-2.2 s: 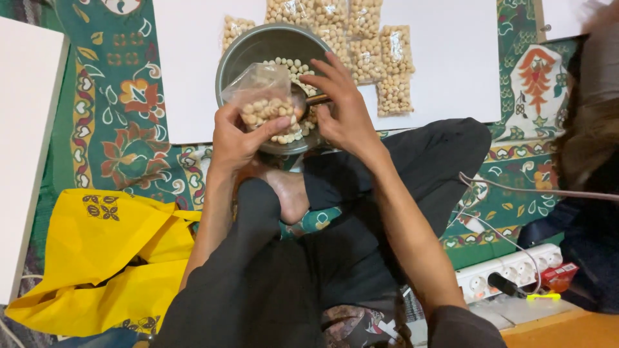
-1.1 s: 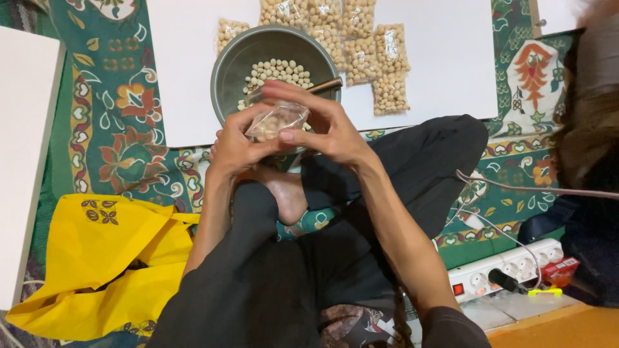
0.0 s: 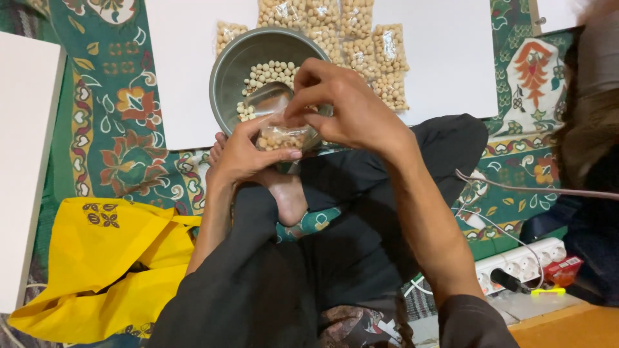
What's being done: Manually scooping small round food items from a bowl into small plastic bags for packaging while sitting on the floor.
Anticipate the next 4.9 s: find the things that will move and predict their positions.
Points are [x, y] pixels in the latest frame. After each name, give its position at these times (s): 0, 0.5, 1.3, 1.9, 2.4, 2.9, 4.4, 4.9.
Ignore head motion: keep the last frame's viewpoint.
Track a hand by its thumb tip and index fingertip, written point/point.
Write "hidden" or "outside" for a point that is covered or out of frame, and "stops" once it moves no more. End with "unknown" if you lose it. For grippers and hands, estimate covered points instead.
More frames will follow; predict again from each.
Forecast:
open clear plastic bag of round snacks: [281, 137] [257, 117] [189, 88] [216, 99] [250, 122] [242, 114] [250, 123] [263, 139]
metal scoop: [270, 99] [270, 99] [257, 108] [297, 80] [293, 50] hidden [312, 47] [288, 67]
left hand: [294, 157]/[291, 123] [285, 139]/[270, 102] [221, 93]/[196, 73] [242, 112]/[223, 85] [271, 141]/[259, 100] [263, 135]/[252, 99] [257, 126]/[253, 106] [267, 139]/[267, 122]
right hand: [302, 122]/[291, 116] [322, 104]/[320, 101] [284, 92]/[287, 92] [329, 64]/[320, 55] [331, 15]/[337, 5] unknown

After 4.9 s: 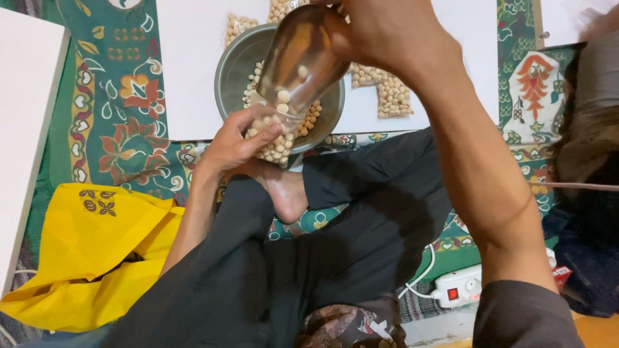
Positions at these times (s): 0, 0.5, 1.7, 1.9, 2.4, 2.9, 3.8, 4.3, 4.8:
open clear plastic bag of round snacks: [272, 133] [252, 112] [282, 120] [282, 116] [249, 96] [225, 110] [172, 111] [253, 115] [260, 118]
metal scoop: [303, 60] [304, 43] [315, 87] [315, 87] [315, 87] [315, 87] [264, 98] [312, 42] [278, 60]
left hand: [276, 134]/[277, 116] [261, 114]/[265, 98] [289, 111]/[293, 62] [290, 125]/[298, 86] [272, 126]/[264, 90] [249, 129]/[234, 98] [203, 114]/[174, 99] [270, 136]/[261, 109] [279, 139]/[261, 96]
right hand: [331, 16]/[328, 3] [338, 17]/[341, 3] [279, 134]/[282, 82] [299, 133]/[315, 68] [262, 66]/[260, 49] [287, 58]/[288, 57] [285, 84]/[289, 72] [356, 19]/outside [333, 24]/[309, 3]

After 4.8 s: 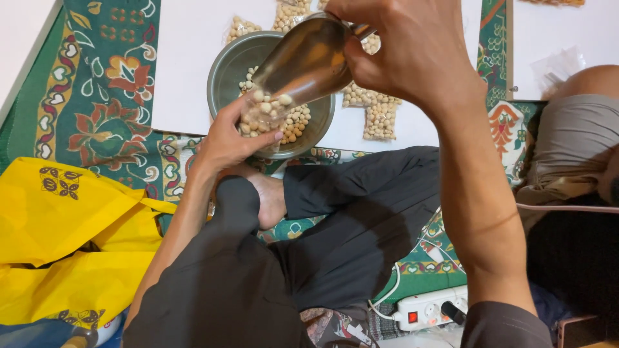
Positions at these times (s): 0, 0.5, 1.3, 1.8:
metal scoop: [306, 61] [307, 50] [274, 82] hidden
left hand: [278, 138]/[265, 95] [270, 129]/[267, 96] [269, 118]/[260, 72] [280, 157]/[274, 119]
right hand: [358, 40]/[341, 18] [343, 48]/[347, 8] [271, 113]/[276, 108] [268, 110]/[267, 102]

